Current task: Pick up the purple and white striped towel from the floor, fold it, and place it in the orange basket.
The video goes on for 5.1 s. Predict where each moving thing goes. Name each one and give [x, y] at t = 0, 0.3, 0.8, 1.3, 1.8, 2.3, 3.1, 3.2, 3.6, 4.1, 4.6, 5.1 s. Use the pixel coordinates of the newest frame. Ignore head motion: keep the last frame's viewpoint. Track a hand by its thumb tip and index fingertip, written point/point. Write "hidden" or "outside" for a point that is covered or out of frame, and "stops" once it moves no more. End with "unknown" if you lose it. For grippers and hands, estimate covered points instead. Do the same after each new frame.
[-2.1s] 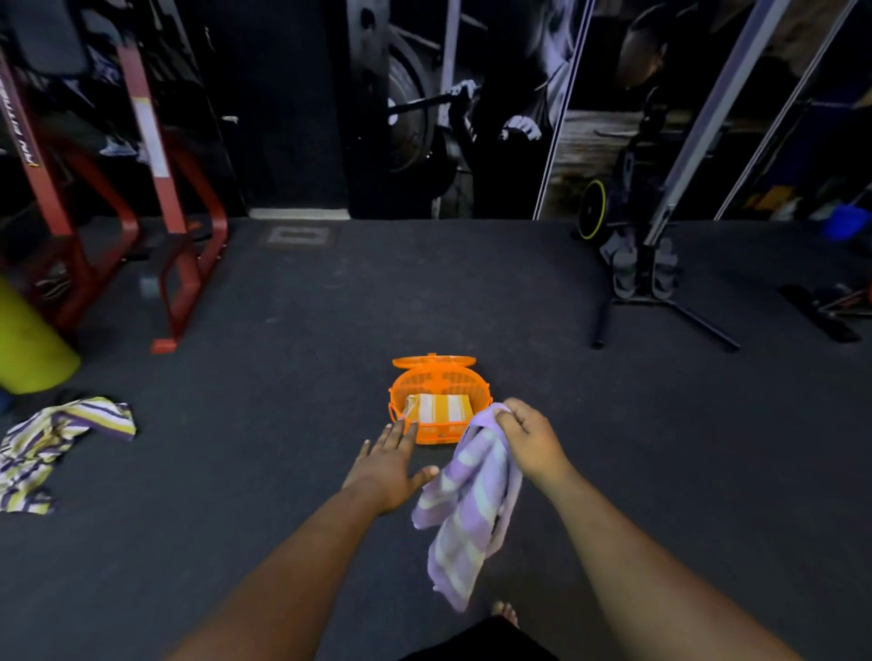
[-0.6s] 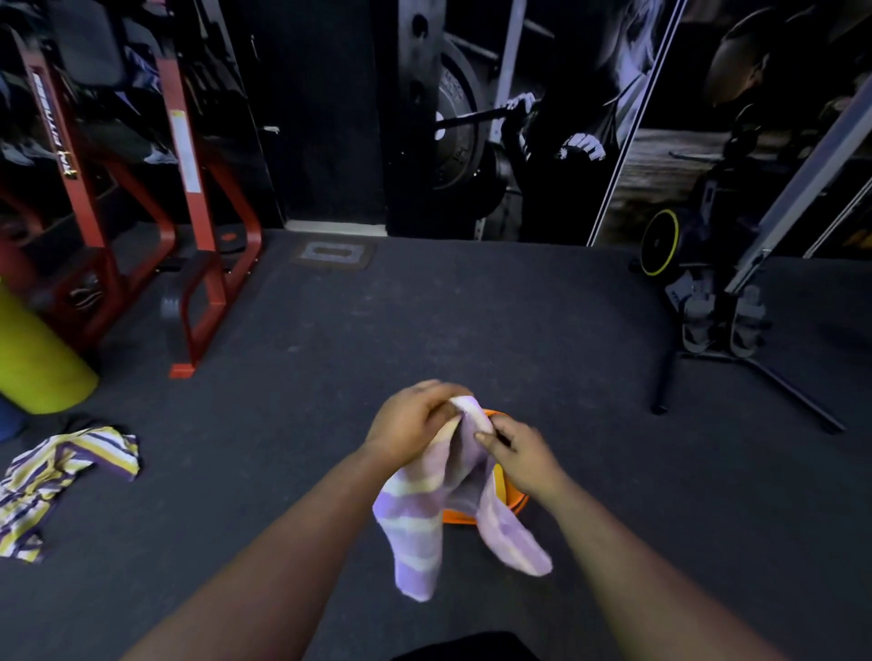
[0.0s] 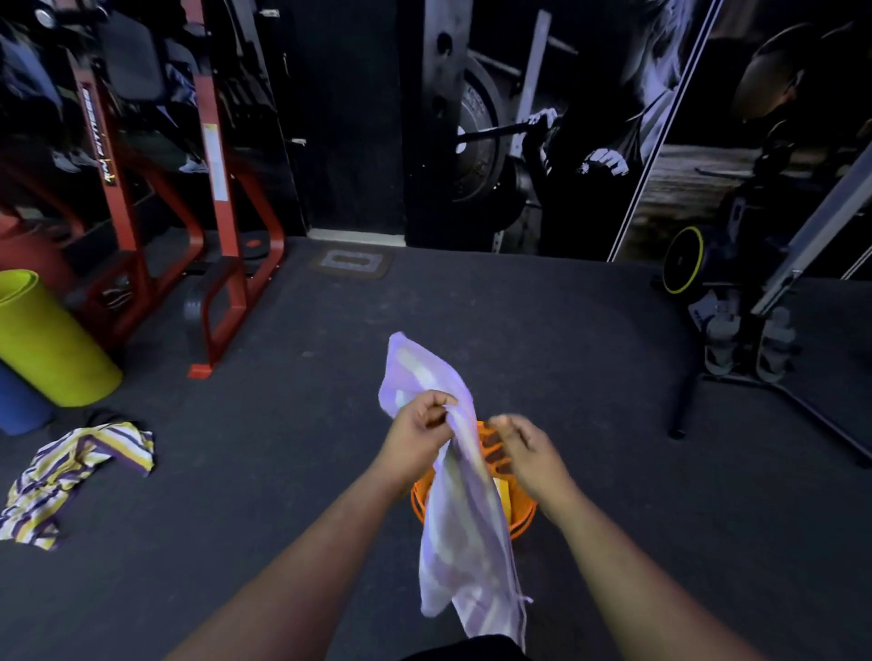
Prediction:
purple and white wide-striped towel: [461, 502] [470, 511] [492, 497] [492, 490] [489, 514] [498, 562] [482, 550] [480, 554] [481, 555] [478, 505] [500, 445] [529, 485]
left hand: [453, 428]/[460, 414] [461, 406]/[462, 398] [385, 390]/[385, 398] [339, 375]/[331, 379] [414, 381]/[420, 385] [421, 403]/[424, 409] [472, 425]/[484, 438] [476, 427]/[489, 438] [482, 434]/[492, 437] [448, 348]/[445, 359] [386, 322]/[398, 326] [464, 397]/[460, 372]
right hand: [495, 424]/[485, 441] [478, 419]/[483, 428] [564, 397]/[578, 415] [639, 413]/[642, 419] [589, 416]/[580, 409] [585, 473]/[588, 485] [488, 430]/[478, 441] [486, 434]/[474, 440] [484, 438]/[502, 428] [505, 496]/[516, 481] [644, 336]/[636, 334] [595, 407]/[610, 404]

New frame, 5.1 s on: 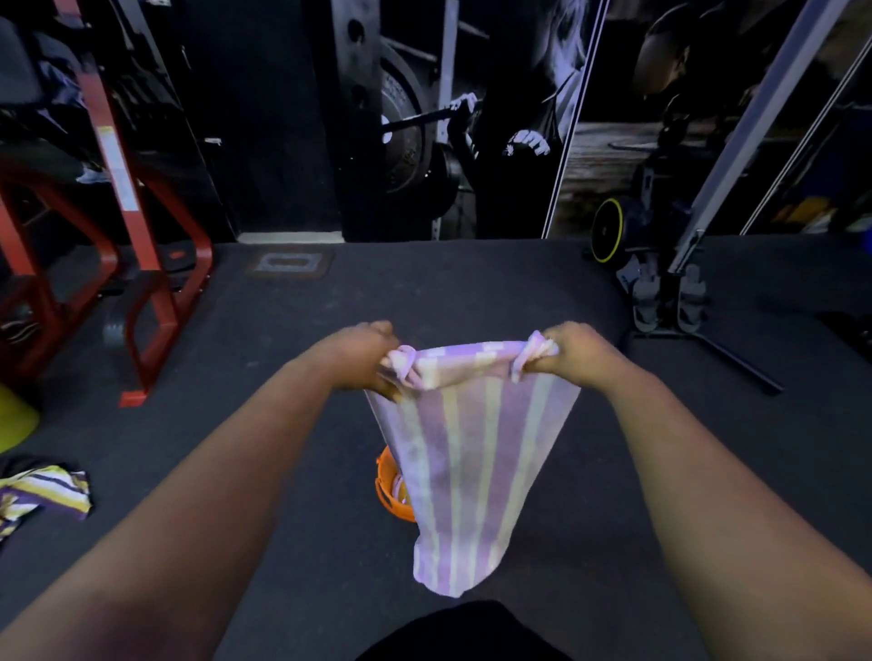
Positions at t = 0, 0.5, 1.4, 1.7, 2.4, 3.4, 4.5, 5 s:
purple and white wide-striped towel: [470, 450] [444, 393] [454, 447] [429, 470] [436, 431] [448, 442] [447, 400] [448, 413]
left hand: [400, 376]/[395, 354] [400, 286]/[412, 291] [373, 363]/[387, 353] [391, 412]/[391, 409] [360, 371]/[364, 361] [361, 352]/[368, 359] [336, 325]/[314, 309] [352, 342]/[345, 337]
right hand: [521, 368]/[535, 364] [497, 386]/[500, 380] [516, 368]/[502, 369] [511, 370]/[504, 372] [508, 376]/[500, 378] [540, 346]/[535, 347] [552, 334]/[557, 338] [559, 331]/[558, 317]

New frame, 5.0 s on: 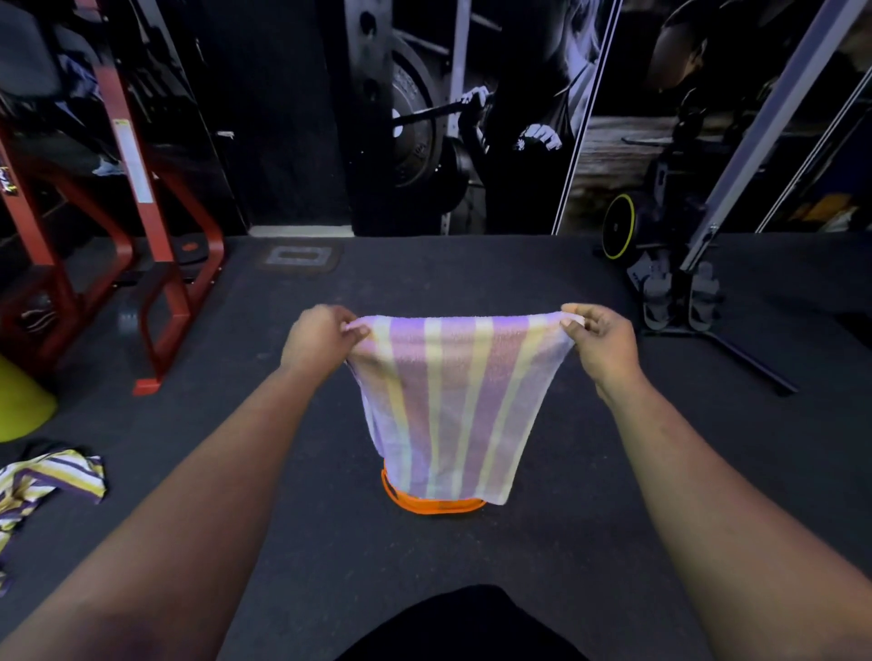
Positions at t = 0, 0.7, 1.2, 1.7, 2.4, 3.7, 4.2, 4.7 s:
purple and white wide-striped towel: [454, 402] [445, 355] [454, 429] [450, 404] [456, 419] [413, 414] [406, 410] [438, 392]
left hand: [360, 331]/[354, 326] [382, 326]/[372, 318] [367, 377]/[369, 371] [369, 351]/[365, 358] [369, 353]/[333, 324] [317, 356]/[311, 356] [323, 365]/[325, 355] [389, 387]/[389, 376]
right hand: [566, 323]/[565, 309] [540, 332]/[540, 319] [534, 361]/[530, 359] [537, 361]/[532, 362] [543, 374]/[560, 332] [510, 362]/[518, 365] [490, 385]/[488, 361] [493, 403]/[496, 387]

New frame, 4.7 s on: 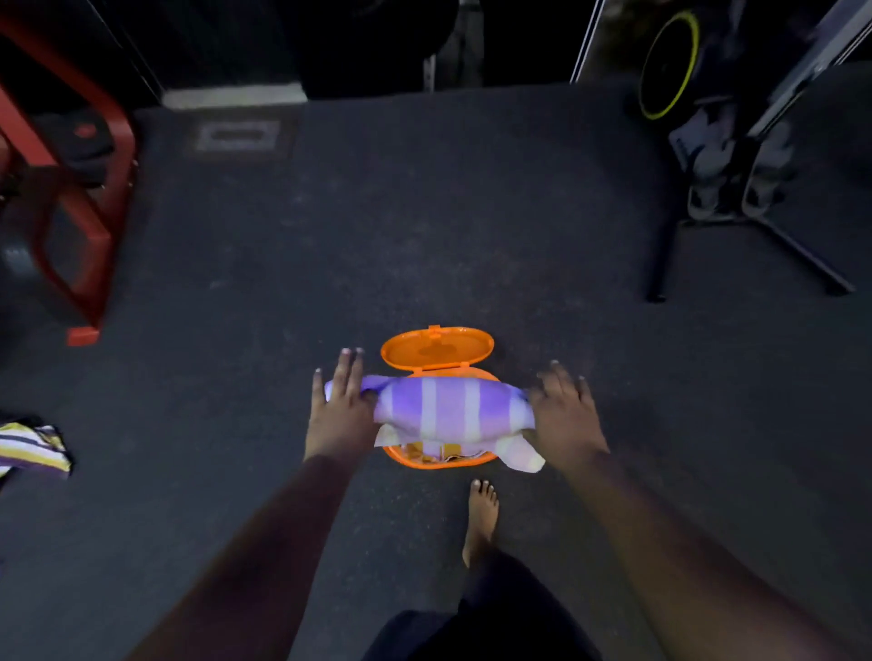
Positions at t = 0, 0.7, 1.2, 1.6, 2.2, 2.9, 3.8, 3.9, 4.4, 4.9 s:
purple and white wide-striped towel: [447, 412] [440, 394] [444, 421] stops
left hand: [373, 414]/[372, 389] [408, 424]/[416, 399] [436, 417]/[423, 400] [435, 423]/[424, 404] [444, 429]/[431, 400] outside/[574, 587] outside outside outside outside
right hand: [530, 426]/[532, 393] [483, 398]/[474, 389] [454, 423]/[461, 402] [455, 426]/[469, 407] [471, 436]/[495, 424] outside outside outside outside outside

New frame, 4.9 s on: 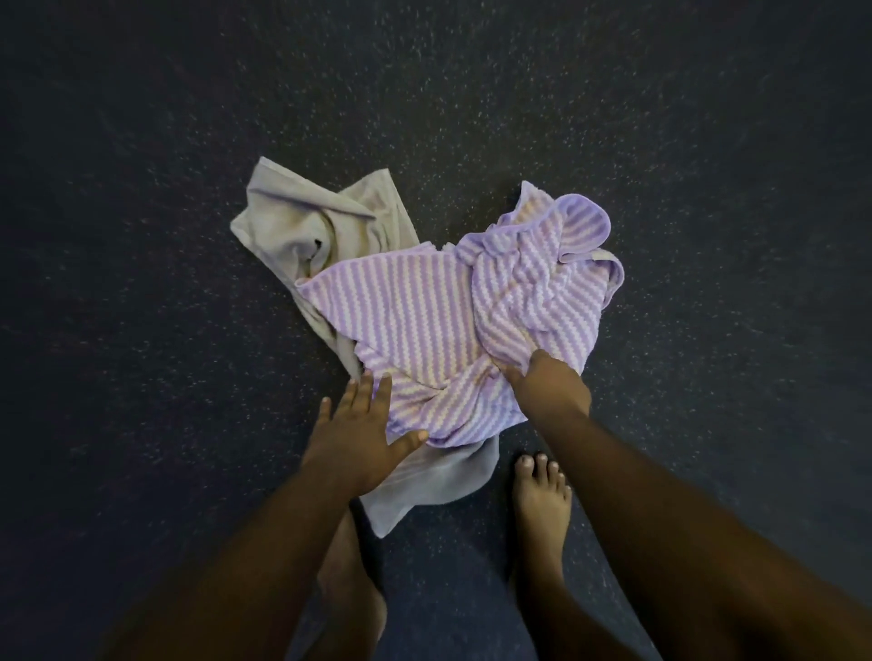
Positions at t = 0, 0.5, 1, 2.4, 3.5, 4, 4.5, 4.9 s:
purple and white thin-striped towel: [470, 320] [474, 387] hidden hidden hidden hidden hidden hidden
left hand: [420, 429]/[381, 371] outside/[219, 535] unknown
right hand: [510, 366]/[529, 376] [611, 516]/[629, 521] unknown

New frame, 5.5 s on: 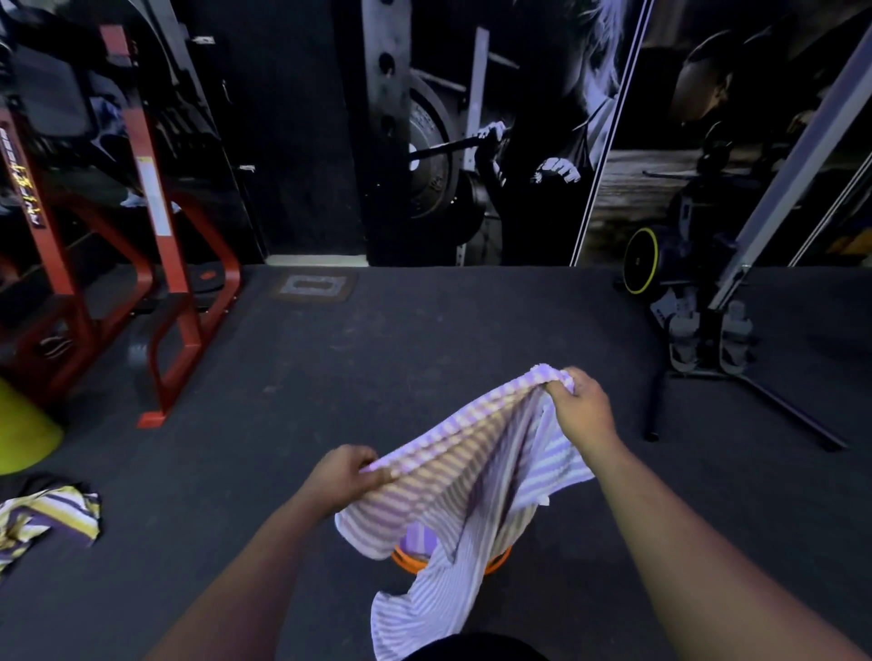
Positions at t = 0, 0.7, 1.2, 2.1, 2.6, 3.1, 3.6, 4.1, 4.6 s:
purple and white thin-striped towel: [470, 491] [442, 522] [429, 485] [463, 523] [436, 530] [436, 538] [453, 550] [451, 535] [427, 501]
left hand: [393, 471]/[363, 482] [453, 440]/[455, 435] [357, 403]/[363, 418] [350, 460]/[347, 468] [397, 429]/[405, 434] [418, 428]/[429, 430] [442, 436]/[454, 438] [419, 424]/[430, 420] [326, 402]/[339, 401]
right hand: [553, 377]/[566, 398] [484, 426]/[485, 421] [548, 440]/[560, 448] [563, 426]/[570, 443] [525, 441]/[514, 425] [495, 440]/[487, 439] [452, 433]/[470, 447] [464, 463]/[503, 471] [564, 431]/[576, 448]

